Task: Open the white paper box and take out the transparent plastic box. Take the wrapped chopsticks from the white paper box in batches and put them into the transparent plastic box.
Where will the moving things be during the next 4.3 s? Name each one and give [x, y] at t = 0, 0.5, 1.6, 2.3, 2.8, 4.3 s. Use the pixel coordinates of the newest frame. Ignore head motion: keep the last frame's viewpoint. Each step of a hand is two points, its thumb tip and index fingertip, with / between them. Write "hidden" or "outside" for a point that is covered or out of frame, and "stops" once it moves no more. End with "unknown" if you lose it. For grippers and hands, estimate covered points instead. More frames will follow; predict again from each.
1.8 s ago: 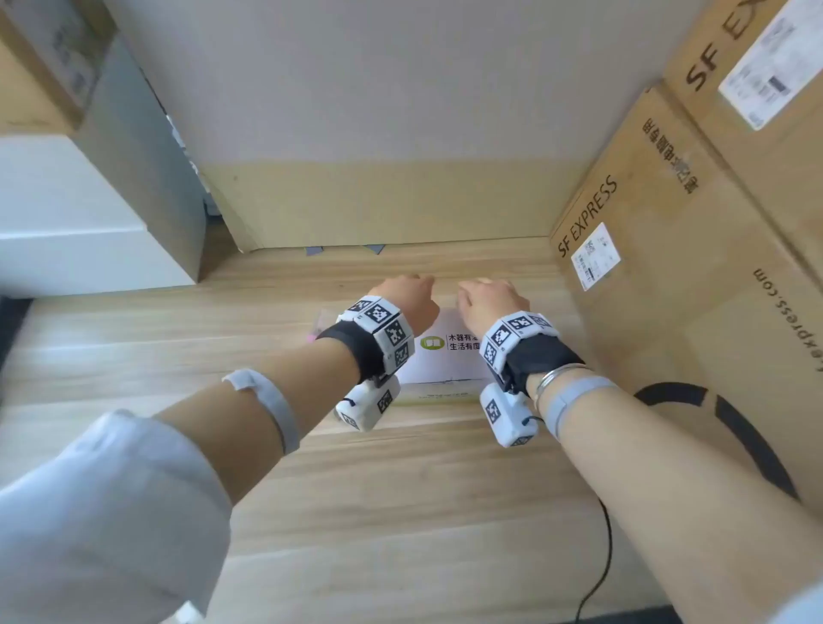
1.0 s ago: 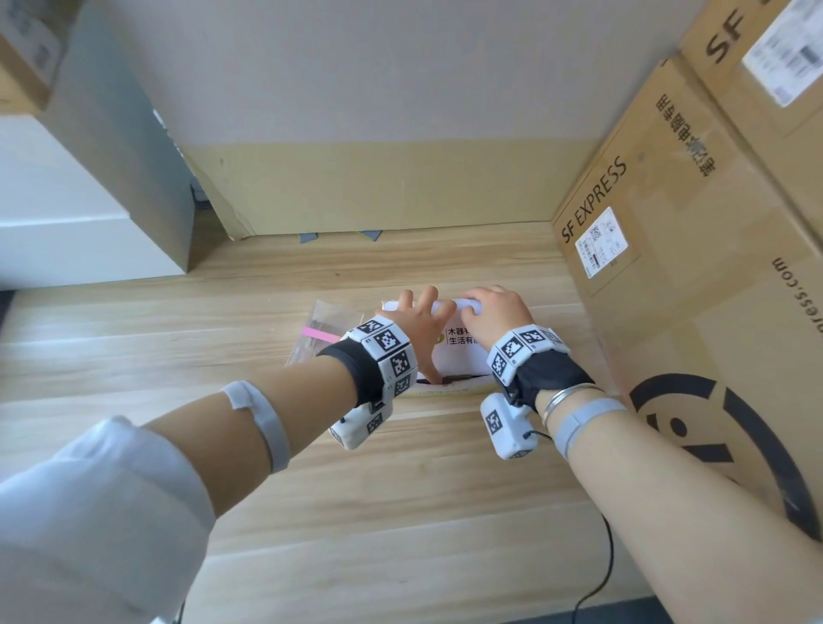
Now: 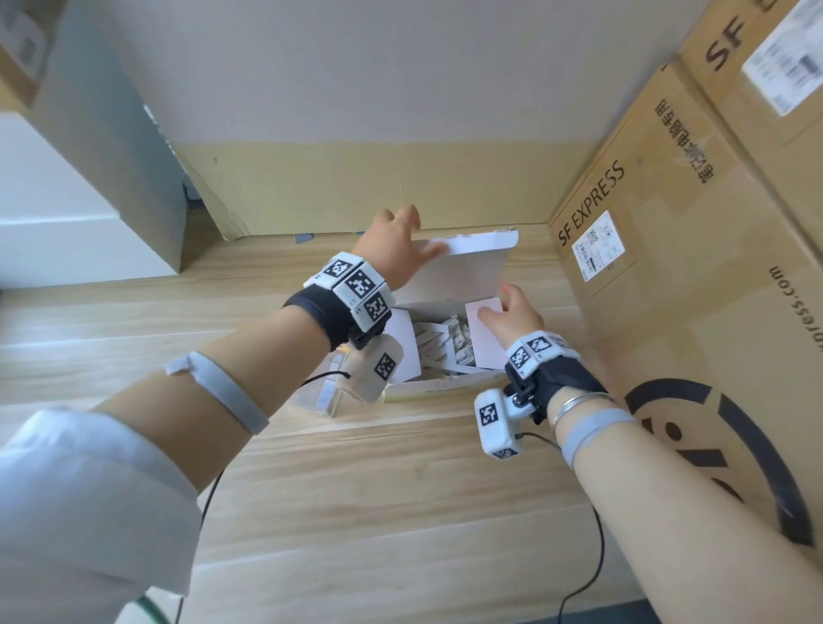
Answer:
left hand: [446, 239]/[417, 228] [423, 225]/[390, 198] [441, 318]/[436, 324] [377, 305]/[372, 313] [314, 308]/[308, 297] [415, 307]/[407, 273]
right hand: [482, 310]/[501, 286] [463, 332]/[507, 274] [531, 333]/[519, 321] [449, 305]/[438, 304] [349, 317]/[363, 306] [459, 305]/[440, 314]

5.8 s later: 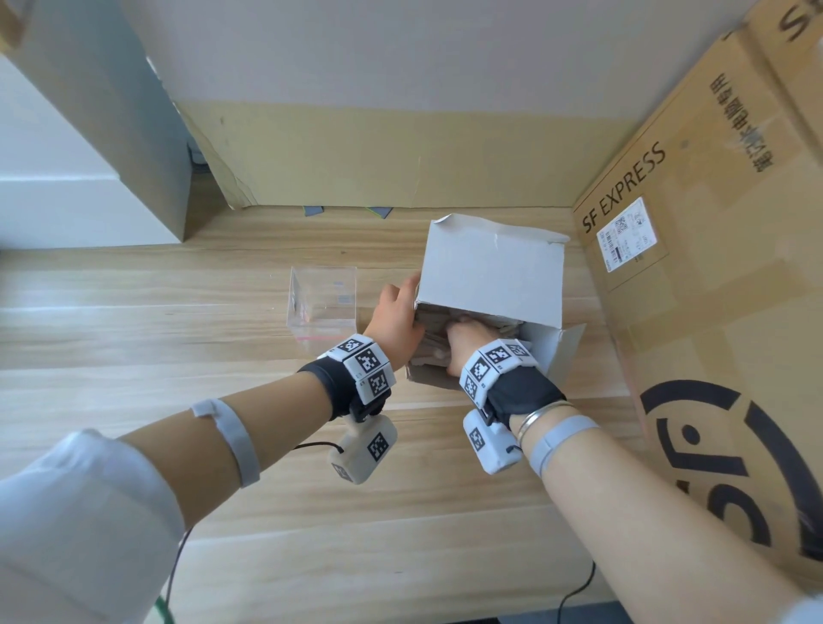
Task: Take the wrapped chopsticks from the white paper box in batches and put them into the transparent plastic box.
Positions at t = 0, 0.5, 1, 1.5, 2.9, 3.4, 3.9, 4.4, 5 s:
white paper box: [490, 315] [491, 317] [490, 315] [483, 312] [439, 303] [439, 303] [439, 303] [439, 303] [487, 310]
transparent plastic box: [321, 305] [321, 305] [321, 305] [321, 305] [321, 305] [310, 316] [316, 321] [343, 316] [343, 316]
bunch of wrapped chopsticks: hidden hidden [433, 354] [480, 315] [345, 228] [318, 247] [311, 300] [346, 302] [346, 302]
left hand: [411, 322]/[420, 271] [411, 323]/[419, 270] [409, 321]/[418, 277] [407, 306]/[411, 281] [301, 259]/[316, 253] [313, 266]/[333, 273] [316, 264]/[331, 272] [358, 253]/[379, 237] [442, 320]/[425, 263]
right hand: [447, 361]/[451, 340] [442, 366]/[453, 362] [449, 361]/[453, 364] [445, 300]/[452, 303] [353, 198]/[360, 211] [325, 230]/[328, 239] [331, 286]/[333, 263] [412, 251]/[400, 259] [441, 339]/[434, 327]

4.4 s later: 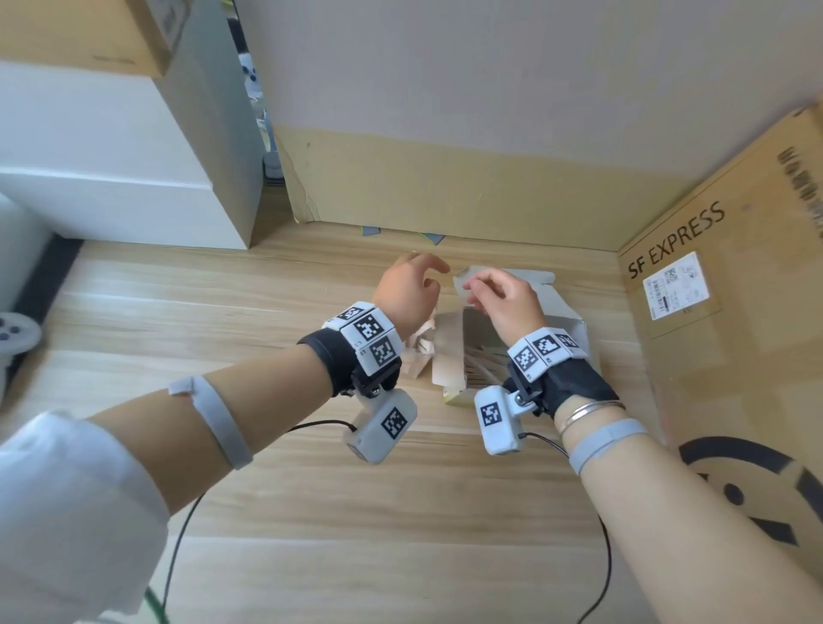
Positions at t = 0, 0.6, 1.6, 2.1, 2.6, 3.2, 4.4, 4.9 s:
white paper box: [514, 345] [553, 348] [568, 356] [562, 365] [561, 364] [562, 363] [534, 352] [534, 352]
bunch of wrapped chopsticks: hidden hidden hidden hidden [485, 375] [487, 379] [533, 320] [487, 272]
left hand: [426, 279]/[445, 266] [493, 350]/[480, 293] [460, 353]/[482, 317] [458, 354]/[478, 325] [458, 354]/[476, 325] [462, 352]/[476, 306] [464, 302]/[481, 272] [425, 309]/[417, 290]
right hand: [475, 282]/[463, 288] [489, 368]/[481, 355] [503, 367]/[502, 340] [496, 387]/[496, 359] [494, 391]/[497, 376] [492, 394]/[494, 388] [521, 283]/[524, 299] [479, 227]/[477, 248]

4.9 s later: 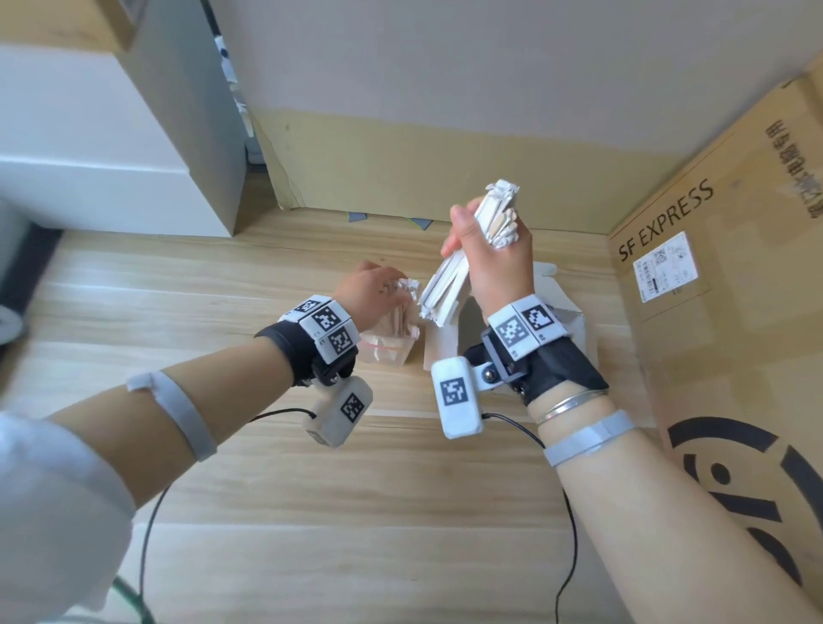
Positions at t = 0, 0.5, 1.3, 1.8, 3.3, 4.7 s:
white paper box: [521, 329] [521, 329] [521, 329] [521, 329] [543, 344] [537, 341]
bunch of wrapped chopsticks: [468, 252] [423, 271] [388, 317] hidden hidden hidden
left hand: [409, 293]/[402, 275] [389, 279]/[397, 279] [380, 270]/[391, 274] [451, 285]/[466, 256] [454, 343]/[460, 301] [461, 340]/[452, 296]
right hand: [459, 207]/[457, 228] [414, 234]/[415, 250] [383, 297]/[383, 254] [485, 289]/[472, 309] [486, 372]/[489, 347] [503, 354]/[479, 341]

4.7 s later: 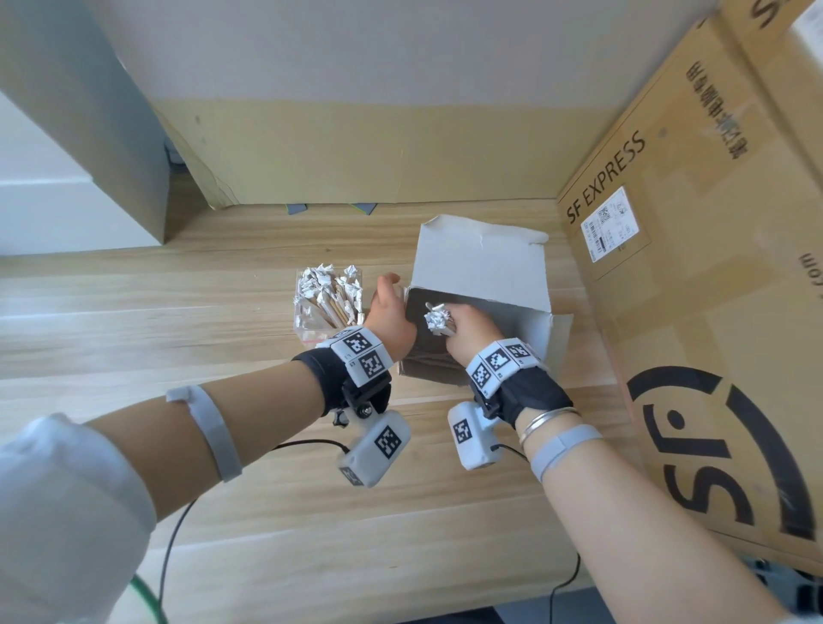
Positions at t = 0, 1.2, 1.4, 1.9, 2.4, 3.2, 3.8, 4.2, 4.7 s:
white paper box: [480, 315] [444, 311] stops
transparent plastic box: [328, 313] [328, 313] [326, 333] [319, 330] [318, 328] [328, 316] stops
bunch of wrapped chopsticks: [441, 322] [401, 249] [370, 240] [364, 266] [342, 280] [337, 296] [335, 305] [339, 305] hidden
left hand: [410, 323]/[397, 280] [357, 288]/[348, 255] [330, 286]/[334, 267] [324, 278]/[340, 263] [309, 274]/[338, 266] [316, 285]/[318, 287] [320, 270]/[326, 286] [327, 272]/[321, 266] [400, 281]/[410, 268]
right hand: [454, 332]/[430, 322] [375, 215]/[386, 227] [343, 193]/[356, 204] [344, 233]/[357, 238] [326, 287]/[332, 263] [323, 304]/[326, 284] [328, 279]/[332, 278] [339, 299]/[342, 293] [412, 286]/[419, 289]

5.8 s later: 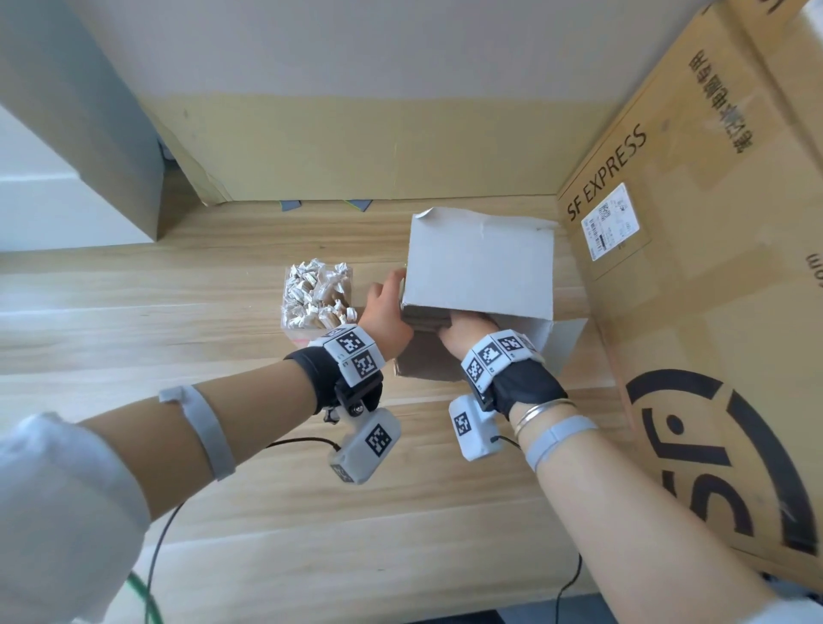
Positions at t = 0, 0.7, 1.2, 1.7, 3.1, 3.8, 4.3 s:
white paper box: [478, 306] [479, 309] [475, 309] [459, 316] [456, 309] stops
small bunch of wrapped chopsticks: hidden hidden [429, 325] [436, 290] [331, 301] [333, 283] hidden
left hand: [400, 324]/[408, 269] [396, 328]/[407, 271] [406, 316]/[396, 273] [394, 314]/[389, 277] [317, 285]/[332, 257] [314, 282]/[326, 255] [306, 254]/[304, 227]

